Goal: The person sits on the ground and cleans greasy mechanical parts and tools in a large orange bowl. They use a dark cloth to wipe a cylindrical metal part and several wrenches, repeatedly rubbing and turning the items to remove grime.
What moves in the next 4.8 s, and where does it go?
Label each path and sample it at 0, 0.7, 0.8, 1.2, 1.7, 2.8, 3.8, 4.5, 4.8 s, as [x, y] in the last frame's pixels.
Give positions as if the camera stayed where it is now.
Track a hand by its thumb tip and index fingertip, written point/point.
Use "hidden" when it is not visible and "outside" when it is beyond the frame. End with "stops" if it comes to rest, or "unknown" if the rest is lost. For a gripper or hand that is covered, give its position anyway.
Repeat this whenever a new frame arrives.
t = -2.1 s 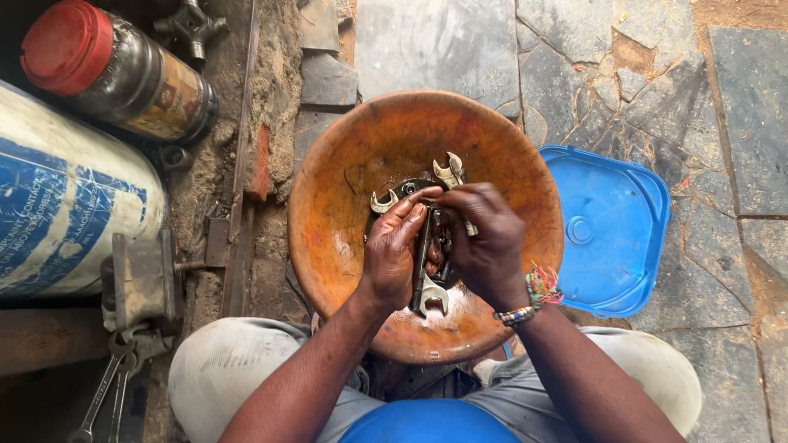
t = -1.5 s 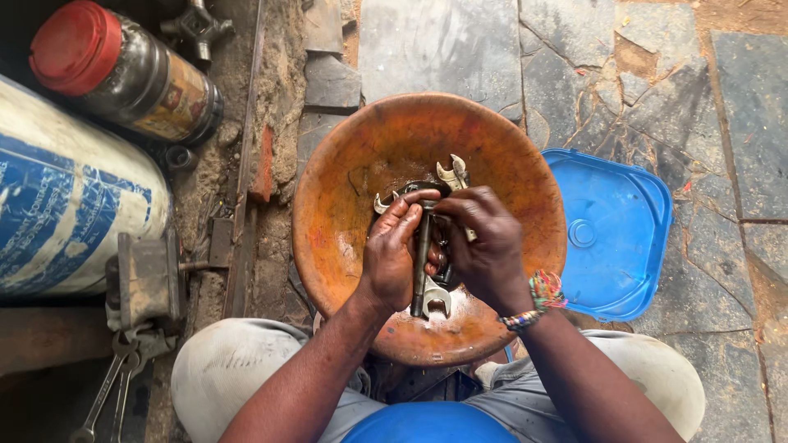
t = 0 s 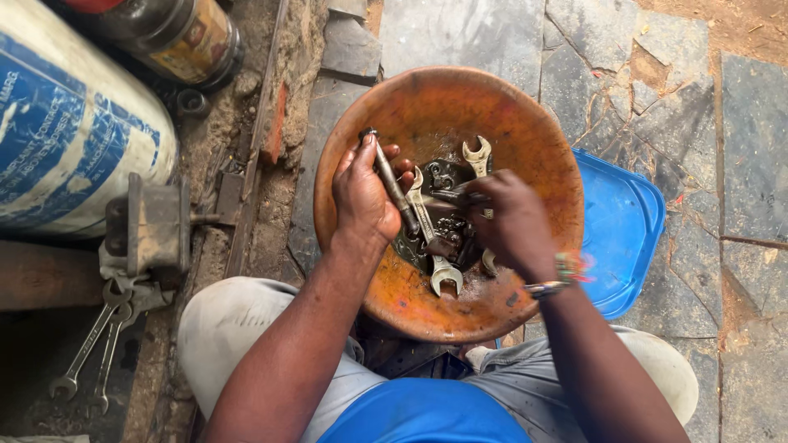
long steel bolt: [390, 182] [402, 185] [403, 183] [399, 177] [402, 183] [454, 187] [497, 177] [494, 167] [507, 161]
small dark cloth: hidden hidden hidden hidden hidden [445, 154] [468, 214] [468, 208] [472, 207]
slim cleaning tool with a cream handle: [451, 197] [440, 290] stops
left hand: [367, 141]/[377, 142] [375, 136]/[383, 137] [376, 134]/[386, 137] [369, 136]/[390, 132] [369, 137]/[394, 139] [447, 176]/[434, 146] [481, 210]/[480, 215] [483, 228]/[470, 216] [485, 226]/[474, 224]
right hand: [475, 213]/[468, 194] [439, 197]/[439, 187] [435, 215]/[430, 205] [446, 201]/[439, 197] [433, 193]/[428, 189] [455, 143]/[441, 150] [501, 110]/[500, 125] [463, 148]/[472, 164] [472, 158]/[477, 180]

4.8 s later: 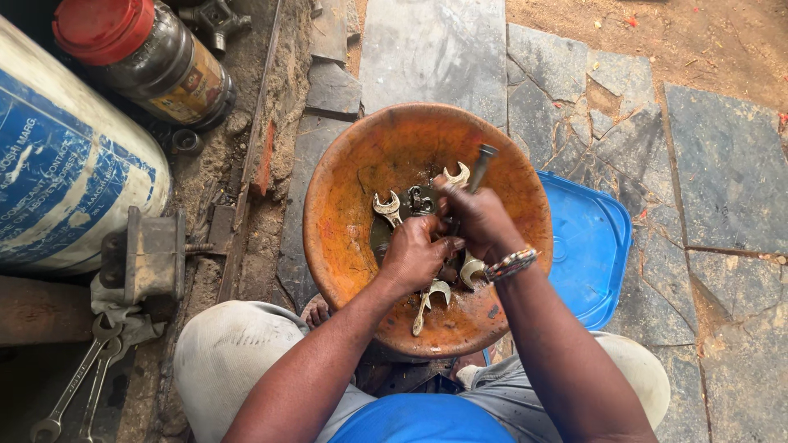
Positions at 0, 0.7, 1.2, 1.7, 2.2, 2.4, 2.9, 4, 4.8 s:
long steel bolt: [473, 185] [438, 211] [443, 216] [432, 219] [397, 204] [396, 201] [421, 199] [415, 207] [394, 202]
left hand: [459, 244]/[450, 243] [441, 200]/[445, 198] [446, 206]/[449, 202] [441, 212]/[441, 208] [394, 188]/[388, 190] [391, 183]/[385, 186] [417, 195]/[425, 185] [425, 206]/[430, 199] [402, 188]/[393, 198]
right hand: [442, 183]/[448, 202] [422, 239]/[423, 234] [427, 246]/[428, 238] [422, 247]/[432, 245] [424, 255]/[431, 232] [434, 248]/[432, 208] [435, 238]/[434, 244] [429, 247]/[430, 245] [437, 235]/[437, 218]

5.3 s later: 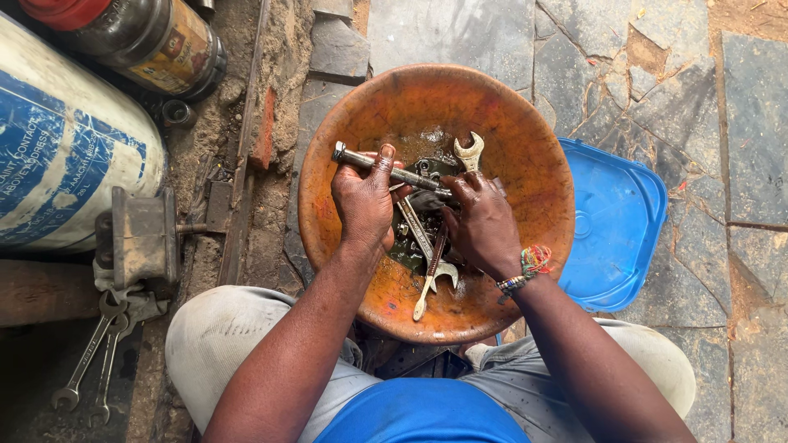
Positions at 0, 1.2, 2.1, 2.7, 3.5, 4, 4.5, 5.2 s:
long steel bolt: [390, 171] [403, 172] [406, 170] [415, 163] [406, 169] [400, 165] [397, 168] [399, 171]
small dark cloth: [428, 201] [445, 192] [448, 194] [455, 189] [449, 196] [464, 176] [485, 169] [478, 170]
left hand: [388, 150]/[383, 159] [410, 162]/[405, 163] [417, 165]/[408, 165] [419, 168]/[417, 149] [415, 157]/[404, 164] [400, 152]/[396, 162] [395, 154]/[393, 160] [405, 157]/[397, 162]
right hand: [446, 208]/[448, 177] [444, 204]/[452, 198] [443, 203]/[432, 193] [444, 196]/[435, 185] [441, 189]/[441, 176] [461, 174]/[450, 167] [495, 175]/[472, 152] [468, 176]/[466, 153]

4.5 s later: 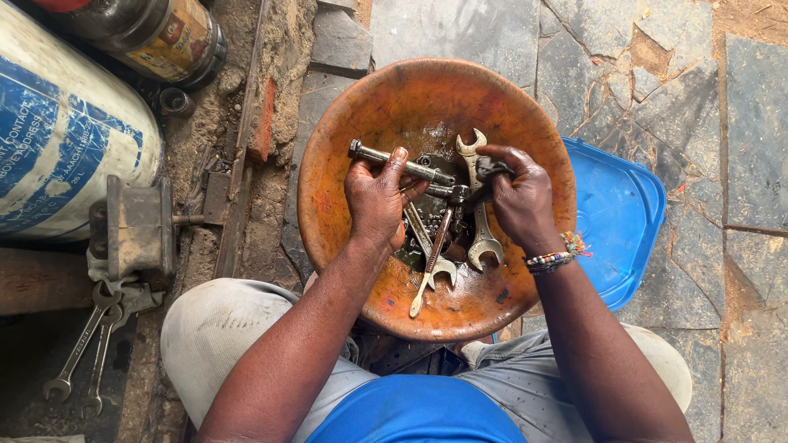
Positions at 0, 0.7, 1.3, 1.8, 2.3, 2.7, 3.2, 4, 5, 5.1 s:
long steel bolt: [401, 165] [404, 168] [417, 165] [421, 165] [427, 157] [416, 166] [408, 160] [396, 166] [427, 216] [429, 214]
small dark cloth: [491, 169] [485, 170] [464, 184] [459, 180] [458, 186] [451, 191] [496, 163] [516, 157] [468, 220] [468, 220]
left hand: [400, 151]/[398, 157] [410, 154]/[402, 159] [425, 164]/[423, 155] [426, 164]/[431, 149] [436, 162]/[435, 147] [433, 159]/[417, 163] [409, 147]/[406, 148] [394, 144]/[392, 149] [449, 180]/[453, 166] [456, 181]/[459, 165]
right hand: [501, 175]/[478, 152] [474, 176]/[473, 152] [455, 197]/[445, 179] [452, 201]/[444, 193] [440, 208]/[440, 200] [435, 205]/[448, 195] [485, 174]/[481, 163] [506, 164]/[511, 150] [485, 182]/[489, 165] [475, 186]/[476, 164]

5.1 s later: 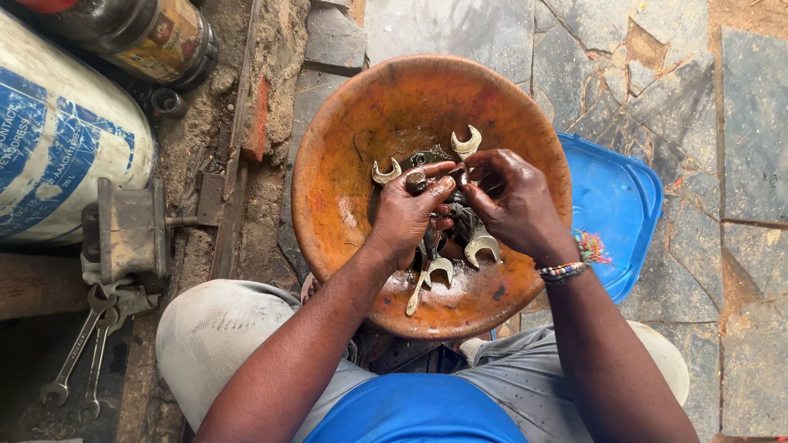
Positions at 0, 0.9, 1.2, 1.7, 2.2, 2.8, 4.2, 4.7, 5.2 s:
long steel bolt: [424, 215] [426, 227] [438, 223] [439, 211] [460, 205] [460, 208] [441, 206] [438, 195] [432, 191]
small dark cloth: [463, 219] [463, 219] hidden hidden hidden hidden [424, 163] [422, 160] [413, 160]
left hand: [450, 182]/[453, 165] [433, 177]/[438, 177] [431, 175]/[451, 162] [427, 173]/[447, 176] [443, 184]/[450, 174] [438, 179]/[450, 173] [426, 170]/[441, 173] [431, 157]/[443, 164] [422, 155]/[436, 163]
right hand: [469, 187]/[470, 165] [476, 163]/[493, 168] [455, 180]/[473, 188] [439, 196]/[449, 171] [456, 188]/[457, 166] [453, 178]/[442, 175] [456, 201]/[432, 228] [440, 198]/[427, 206] [434, 193]/[429, 200]

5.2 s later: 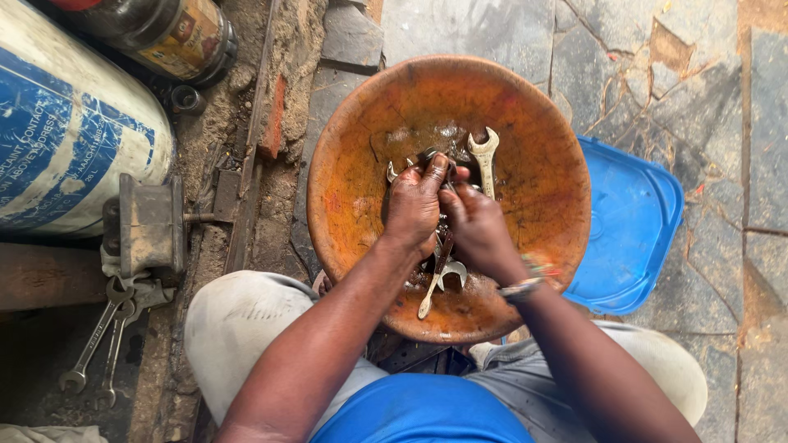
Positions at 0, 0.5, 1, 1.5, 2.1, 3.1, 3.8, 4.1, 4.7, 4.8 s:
long steel bolt: [448, 192] [457, 188] [456, 188] [459, 192] [468, 195] [467, 187] [449, 200] [456, 186] [450, 190] [452, 194]
small dark cloth: [430, 160] [443, 155] [439, 158] [443, 158] [450, 148] [449, 145] [429, 160] [447, 142] [428, 157] [428, 158]
left hand: [440, 155]/[453, 163] [451, 148]/[463, 155] [446, 155]/[462, 163] [451, 160]/[464, 169] [450, 167]/[470, 177] [448, 158]/[465, 167] [437, 151]/[449, 154] [440, 153]/[458, 161] [437, 154]/[450, 157] [435, 153]/[448, 157]
right hand: [450, 194]/[445, 200] [457, 195]/[443, 195] [457, 198]/[447, 192] [455, 201]/[446, 211] [486, 200]/[465, 225] [472, 194]/[459, 220] [442, 199]/[430, 202] [462, 205]/[453, 230] [445, 204]/[450, 205] [442, 202]/[435, 206]

